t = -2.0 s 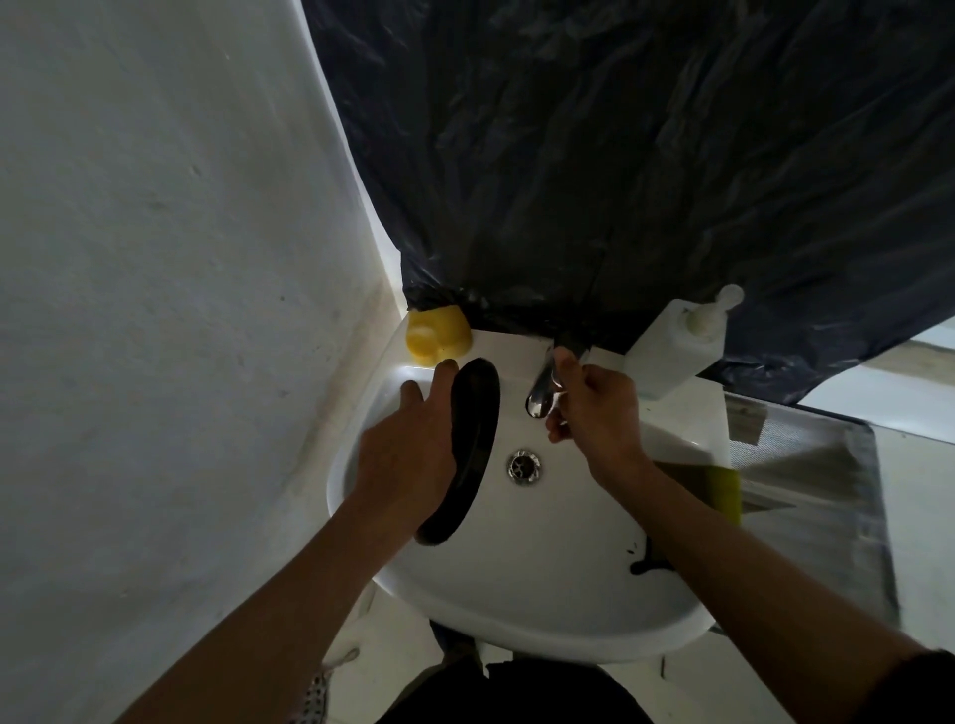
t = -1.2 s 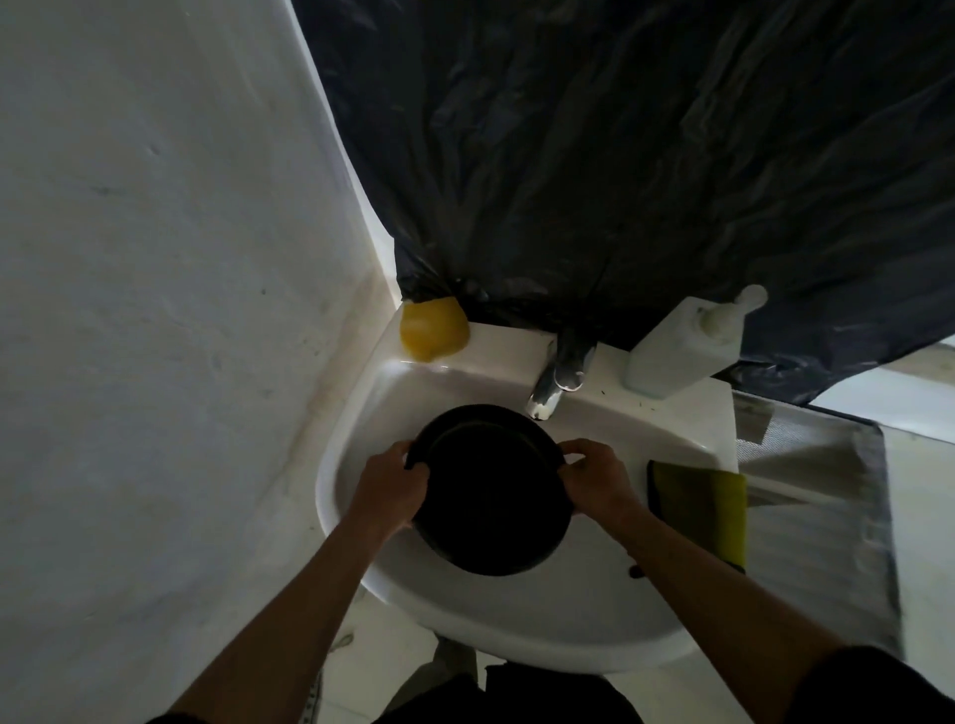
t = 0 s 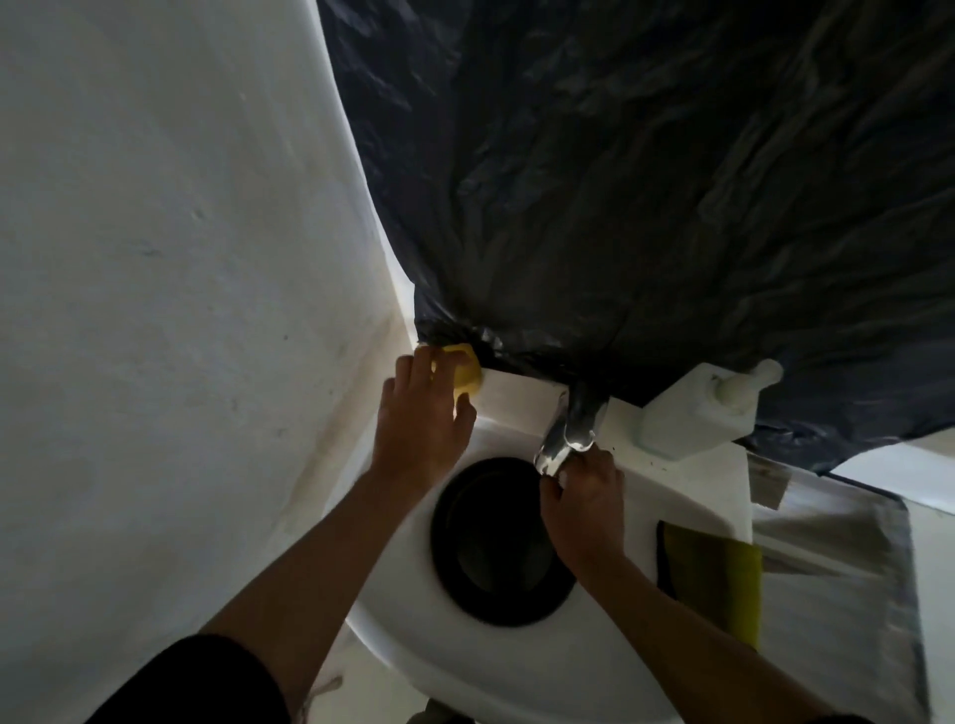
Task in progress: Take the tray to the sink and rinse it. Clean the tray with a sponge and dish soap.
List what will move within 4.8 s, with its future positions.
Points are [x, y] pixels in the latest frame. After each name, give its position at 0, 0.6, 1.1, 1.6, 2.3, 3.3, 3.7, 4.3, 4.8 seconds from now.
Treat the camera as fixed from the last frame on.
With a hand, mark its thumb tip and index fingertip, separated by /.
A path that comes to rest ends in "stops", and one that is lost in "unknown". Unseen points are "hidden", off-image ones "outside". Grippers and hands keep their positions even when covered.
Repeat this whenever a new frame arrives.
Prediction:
yellow sponge: [460, 370] [468, 377] [534, 317] [601, 384] [699, 432] [701, 426] [702, 427] [706, 433] [710, 439]
left hand: [465, 401]/[458, 362] [470, 393]/[475, 352] [550, 282]/[532, 259] [620, 329]/[611, 335] [707, 391]/[679, 388] [699, 391]/[691, 371] [701, 391]/[692, 368] [700, 397]/[698, 378] [705, 401]/[701, 390]
right hand: [554, 480]/[557, 467] [566, 443]/[605, 393] [590, 434]/[605, 395] [666, 403]/[657, 401] [772, 351]/[742, 354] [780, 342]/[741, 364] [754, 340]/[734, 367] [757, 336]/[733, 367] [774, 334]/[722, 365]

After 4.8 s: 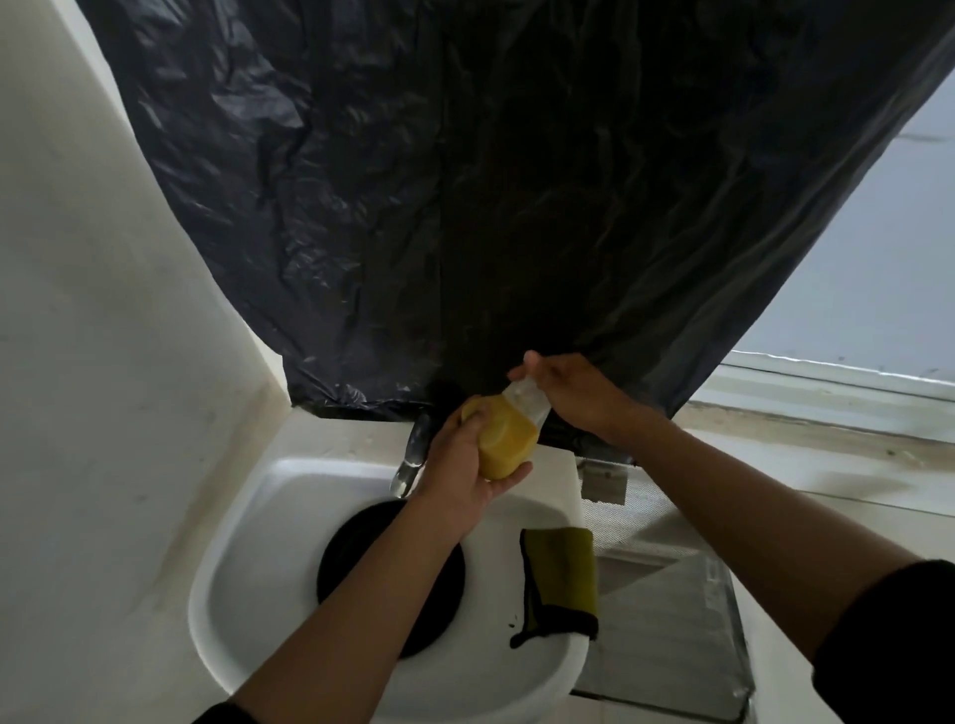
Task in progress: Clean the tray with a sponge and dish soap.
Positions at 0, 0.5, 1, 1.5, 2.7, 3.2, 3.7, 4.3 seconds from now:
yellow sponge: [501, 436] [464, 558] [410, 550] [405, 548] [412, 574] [362, 607] [349, 569] [377, 543]
left hand: [489, 407]/[488, 400] [454, 538]/[470, 538] [338, 561]/[344, 541] [339, 543]/[342, 510] [330, 579]/[341, 528] [322, 542]/[334, 523] [332, 544]/[347, 526] [326, 546]/[344, 531]
right hand: [526, 352]/[507, 381] [480, 526]/[466, 533] [389, 536]/[421, 521] [400, 564]/[408, 517] [414, 596]/[406, 544] [373, 619]/[363, 606] [358, 580]/[352, 565] [380, 553]/[387, 529]

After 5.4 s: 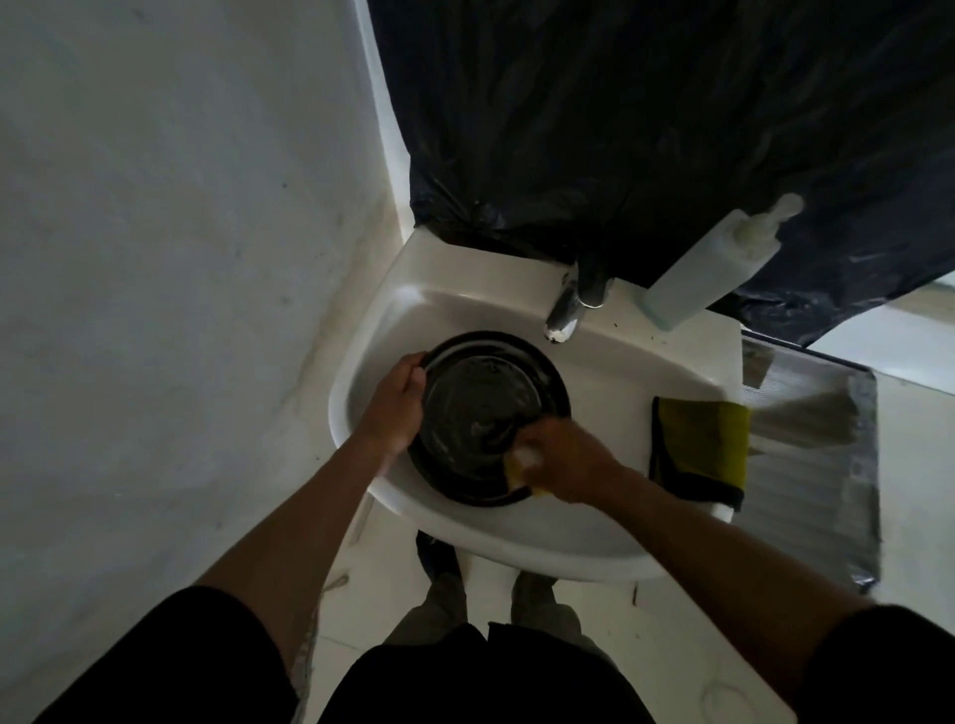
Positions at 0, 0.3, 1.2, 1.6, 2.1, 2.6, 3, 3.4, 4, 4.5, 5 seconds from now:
round black tray: [488, 418] [527, 438] [522, 403] [515, 437] [506, 414] [526, 410] [518, 423] [489, 415] [491, 442] [483, 398] [494, 427]
yellow sponge: [521, 467] [514, 380] [475, 432] [553, 406] [541, 461] [472, 453] [533, 374] [536, 447] [595, 429] [572, 428] [570, 401]
left hand: [418, 366]/[435, 356] [459, 380]/[477, 374] [441, 367]/[455, 356] [436, 389]/[451, 381] [427, 367]/[444, 357] [437, 364]/[455, 355] [442, 366]/[459, 361] [415, 365]/[433, 355] [417, 381]/[437, 399] [415, 325]/[424, 335] [426, 392]/[450, 386]
right hand: [524, 474]/[513, 447] [519, 390]/[526, 358] [475, 424]/[479, 411] [560, 416]/[552, 388] [541, 464]/[534, 436] [465, 449]/[473, 428] [537, 377]/[547, 347] [531, 452]/[531, 431] [565, 420]/[565, 409] [555, 443]/[545, 397] [561, 417]/[577, 372]

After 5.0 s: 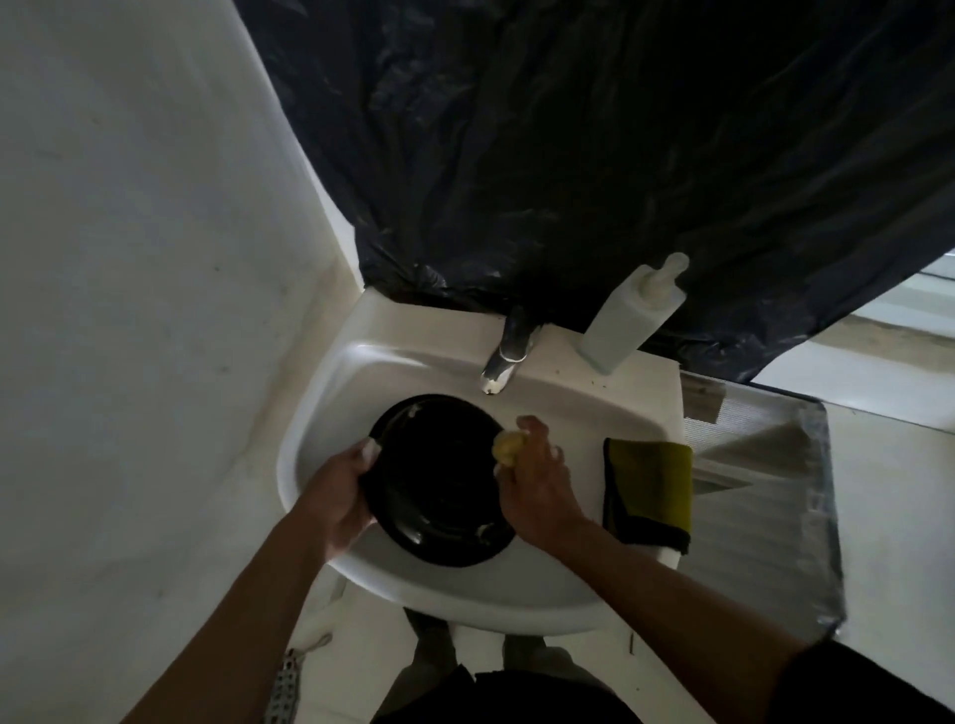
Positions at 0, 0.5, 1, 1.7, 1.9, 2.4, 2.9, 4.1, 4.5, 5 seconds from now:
round black tray: [440, 479] [412, 472] [412, 471] [395, 469] [410, 476] [387, 467] [421, 471] [370, 418] [394, 426] [394, 468]
yellow sponge: [512, 449] [459, 477] [413, 510] [435, 510] [455, 453] [428, 479] [352, 430] [479, 413] [336, 470] [348, 475]
left hand: [370, 448]/[396, 440] [343, 454]/[369, 447] [346, 452]/[358, 447] [332, 440]/[335, 441] [344, 447]/[358, 446] [311, 436]/[335, 435] [359, 454]/[381, 448] [297, 456]/[287, 452] [299, 425]/[330, 426] [331, 447]/[348, 440]
right hand: [503, 466]/[519, 421] [472, 503]/[444, 452] [439, 529]/[396, 480] [464, 530]/[436, 505] [476, 462]/[461, 433] [445, 501]/[430, 473] [388, 452]/[341, 414] [489, 430]/[481, 394] [358, 495]/[321, 469] [350, 488]/[328, 459]

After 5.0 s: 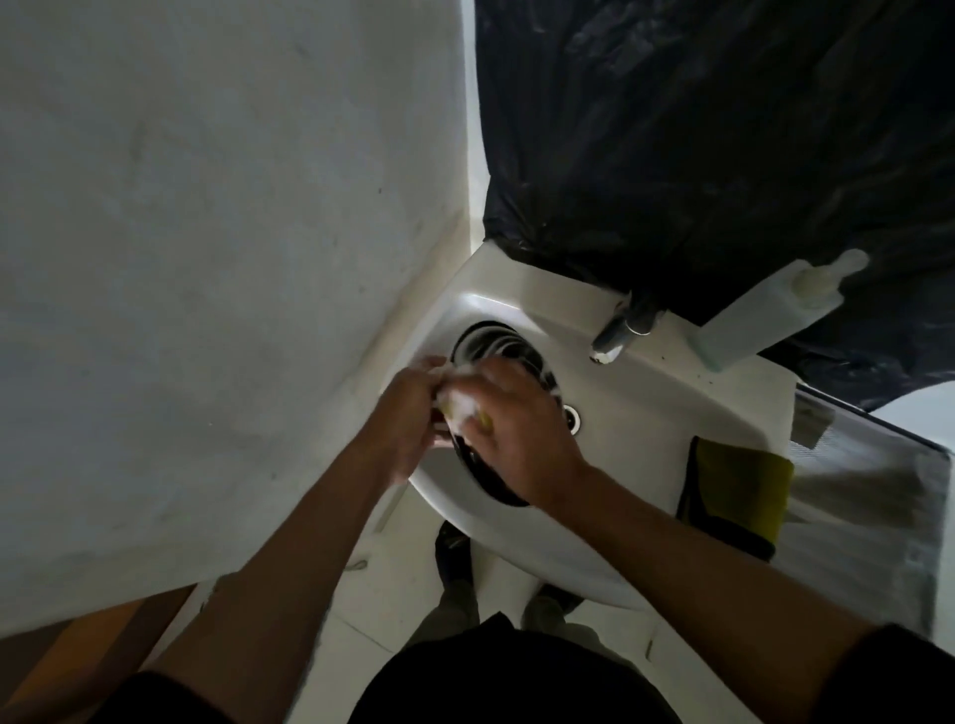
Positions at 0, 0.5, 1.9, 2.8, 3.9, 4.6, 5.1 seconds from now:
round black tray: [503, 411] [474, 391] [502, 402] [514, 388] [507, 445] [515, 421] [514, 434]
yellow sponge: [464, 406] [519, 446] [457, 404] hidden [493, 418] [464, 439] [469, 430]
left hand: [448, 379]/[466, 376] [415, 365]/[436, 375] [423, 391]/[431, 399] [435, 350]/[459, 357] [445, 377]/[474, 376] [434, 368]/[466, 367] [443, 375]/[467, 370]
right hand: [465, 418]/[449, 388] [519, 466]/[507, 445] [470, 425]/[462, 388] [581, 422]/[560, 411] [513, 431]/[499, 402] [474, 445]/[468, 413] [483, 445]/[480, 429]

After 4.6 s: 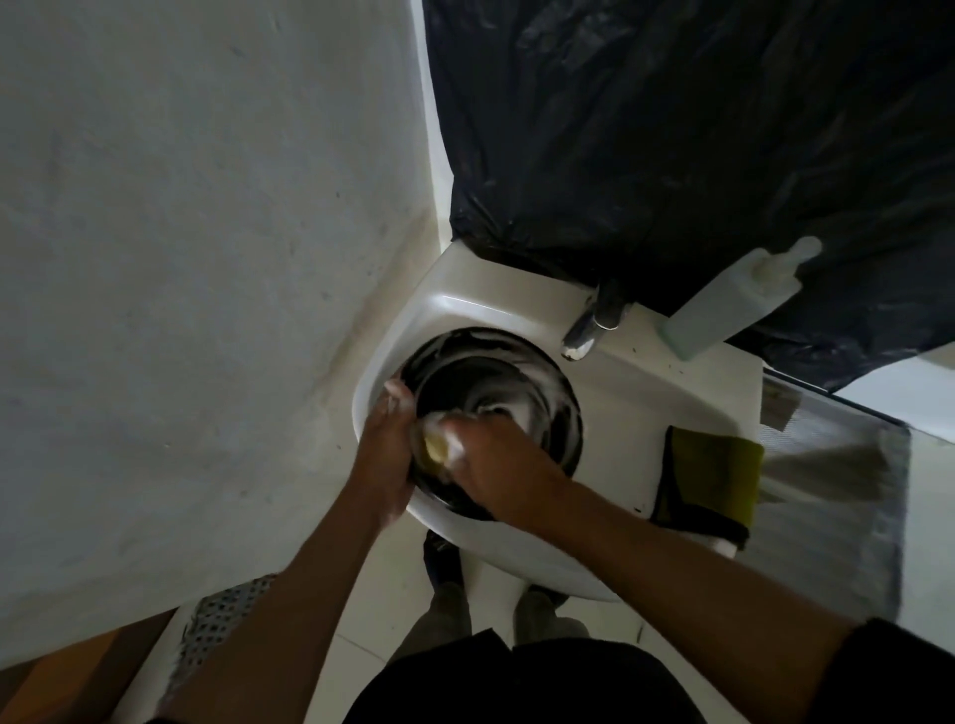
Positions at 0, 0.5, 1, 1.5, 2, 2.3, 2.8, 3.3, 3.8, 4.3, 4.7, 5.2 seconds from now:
round black tray: [489, 422] [488, 435] [487, 424] [491, 439] [473, 426] [485, 425] [471, 422] [453, 408] [481, 417] [462, 421] [463, 427] [476, 419]
yellow sponge: [439, 443] [443, 434] [440, 419] [468, 380] [519, 423] [436, 388] [499, 392] [456, 458] [428, 381] [509, 397] [465, 366] [501, 268]
left hand: [403, 373]/[437, 370] [413, 380]/[439, 373] [407, 377]/[439, 366] [420, 379]/[450, 374] [398, 371]/[426, 366] [404, 371]/[451, 379] [398, 366]/[433, 364] [375, 359]/[410, 364] [409, 356]/[446, 360] [402, 351]/[429, 370] [408, 384]/[413, 404] [413, 374]/[419, 398]
right hand: [449, 449]/[442, 416] [459, 448]/[455, 432] [443, 442]/[433, 413] [476, 394]/[472, 379] [535, 450]/[528, 446] [443, 442]/[417, 409] [505, 398]/[513, 389] [452, 465]/[487, 460] [439, 395]/[445, 395] [508, 412]/[523, 387] [461, 391]/[479, 376] [499, 260]/[520, 247]

